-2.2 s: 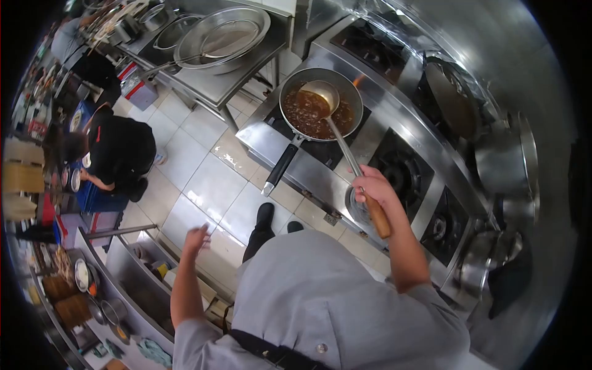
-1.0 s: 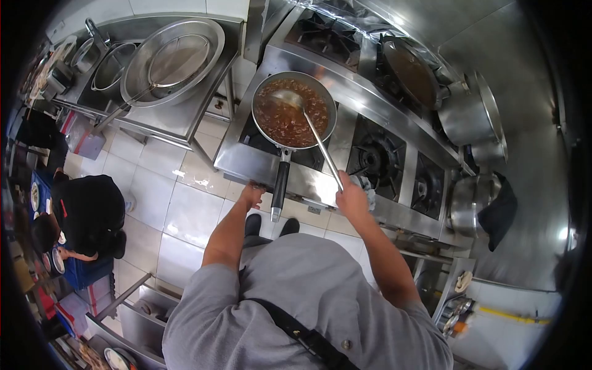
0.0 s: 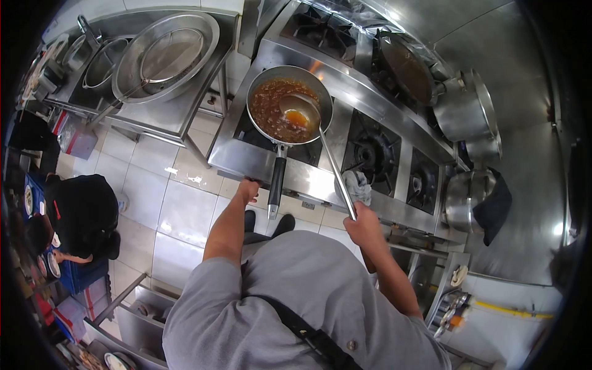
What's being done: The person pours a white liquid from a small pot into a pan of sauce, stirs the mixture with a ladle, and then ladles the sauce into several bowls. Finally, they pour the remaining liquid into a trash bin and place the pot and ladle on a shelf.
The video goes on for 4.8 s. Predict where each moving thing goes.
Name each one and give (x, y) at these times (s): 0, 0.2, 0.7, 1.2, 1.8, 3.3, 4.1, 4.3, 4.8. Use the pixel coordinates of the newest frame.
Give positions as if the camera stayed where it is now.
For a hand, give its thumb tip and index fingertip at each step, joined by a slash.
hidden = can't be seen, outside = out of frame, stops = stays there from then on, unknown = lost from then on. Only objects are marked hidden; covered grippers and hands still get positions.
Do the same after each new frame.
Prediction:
frying pan with black handle: (289, 108) (289, 108) (289, 108) (289, 108) (289, 108) (283, 116) (200, 240) (187, 270) (177, 322)
steel ladle with wooden handle: (329, 155) (340, 146) (347, 140) (337, 150) (335, 144) (343, 139) (259, 207) (249, 253) (234, 344)
left hand: (261, 184)/(258, 179) (260, 183)/(259, 181) (261, 184)/(256, 180) (263, 193)/(253, 181) (262, 194)/(258, 185) (297, 200)/(286, 205) (291, 295)/(286, 302) (278, 314)/(275, 320) (260, 357)/(259, 360)
right hand: (350, 217)/(355, 213) (354, 214)/(359, 213) (354, 206)/(357, 206) (347, 211)/(351, 210) (345, 207)/(351, 204) (365, 194)/(368, 190) (331, 203)/(329, 194) (315, 246)/(310, 239) (283, 337)/(277, 334)

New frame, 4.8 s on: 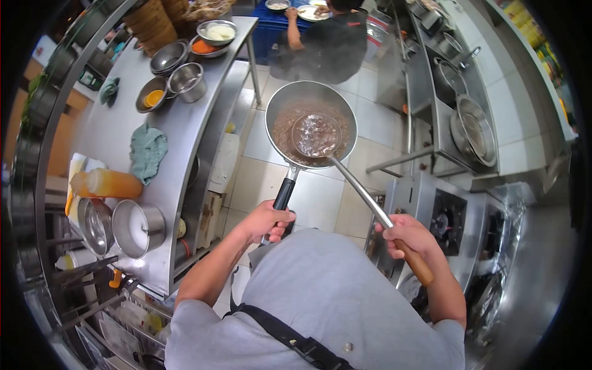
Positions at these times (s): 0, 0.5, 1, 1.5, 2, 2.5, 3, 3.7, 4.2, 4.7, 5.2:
frying pan with black handle: (310, 128) (269, 106) (234, 98) (229, 99) (229, 97) (228, 97) (231, 99) (251, 90) (265, 91) (246, 89) (238, 89)
steel ladle with wooden handle: (356, 186) (325, 137) (274, 107) (228, 74) (212, 62) (222, 72) (224, 84) (314, 87) (320, 128) (288, 106) (221, 64)
left hand: (295, 217)/(284, 216) (269, 201)/(259, 203) (233, 189)/(225, 191) (222, 184)/(213, 188) (222, 183)/(212, 188) (224, 183)/(213, 188) (227, 188)/(218, 190) (244, 175)/(234, 175) (256, 166)/(247, 165) (238, 170)/(230, 171) (231, 171)/(221, 175)
right hand: (386, 235)/(381, 231) (372, 177)/(364, 176) (323, 137)/(316, 138) (280, 93)/(273, 95) (236, 79)/(239, 80) (254, 106)/(256, 102) (256, 120)/(254, 114) (358, 127)/(362, 123) (356, 166)/(351, 164) (336, 142)/(328, 140) (253, 85)/(249, 86)

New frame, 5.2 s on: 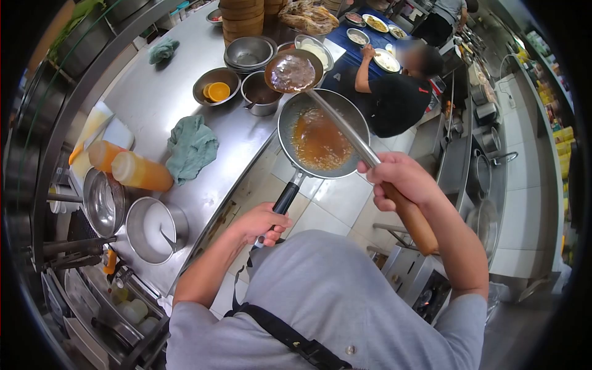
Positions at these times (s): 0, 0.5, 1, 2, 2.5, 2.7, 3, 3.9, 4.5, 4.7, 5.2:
frying pan with black handle: (323, 137) (318, 136) (319, 136) (343, 147) (328, 143) (322, 138) (316, 134) (370, 143) (398, 157) (386, 173) (226, 365)
steel ladle with wooden handle: (344, 129) (325, 116) (311, 125) (380, 208) (359, 169) (334, 132) (324, 120) (399, 194) (402, 190) (399, 198) (314, 289)
left hand: (293, 223)/(281, 223) (290, 224)/(277, 223) (289, 226)/(277, 224) (312, 221)/(303, 218) (297, 224)/(285, 224) (291, 223)/(279, 221) (284, 222)/(272, 220) (320, 219)/(312, 214) (361, 244)/(351, 242) (350, 272)/(339, 271) outside
right hand: (372, 176)/(364, 171) (342, 170)/(343, 168) (340, 187)/(342, 175) (394, 254)/(392, 249) (384, 226)/(377, 220) (357, 193)/(352, 185) (343, 176)/(339, 167) (402, 239)/(404, 234) (408, 245)/(410, 234) (408, 256)/(408, 245) (363, 337)/(360, 329)

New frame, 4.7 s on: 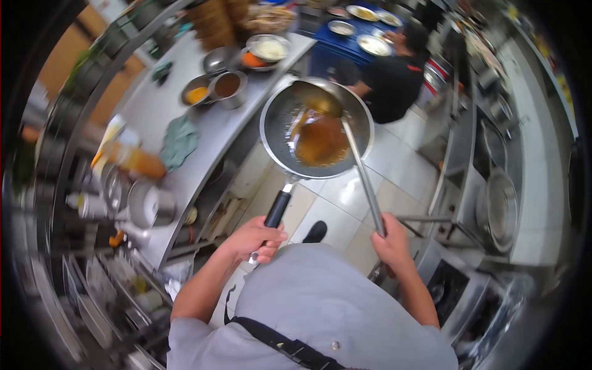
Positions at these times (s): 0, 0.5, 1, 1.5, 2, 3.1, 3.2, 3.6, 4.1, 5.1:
frying pan with black handle: (315, 130) (140, 281) (108, 327) (107, 303) (98, 294) (133, 236) (184, 195) (432, 229) (454, 313) hidden
steel ladle with wooden handle: (359, 165) (236, 241) (133, 304) (118, 292) (115, 285) (208, 272) (264, 248) (421, 271) (433, 320) hidden
left hand: (286, 235)/(275, 233) (192, 352)/(185, 349) (162, 369)/outside (152, 333)/(151, 335) (142, 331)/(142, 331) (189, 341)/(182, 342) (208, 322)/(200, 321) (345, 261)/(344, 253) (410, 303)/(412, 297) (291, 168)/(287, 165)
right hand: (379, 231)/(379, 219) (304, 317)/(299, 305) (176, 322)/(172, 314) (144, 295)/(140, 290) (144, 293)/(140, 286) (269, 296)/(265, 290) (316, 287)/(312, 280) (393, 316)/(393, 312) (404, 331)/(403, 329) (356, 190)/(359, 179)

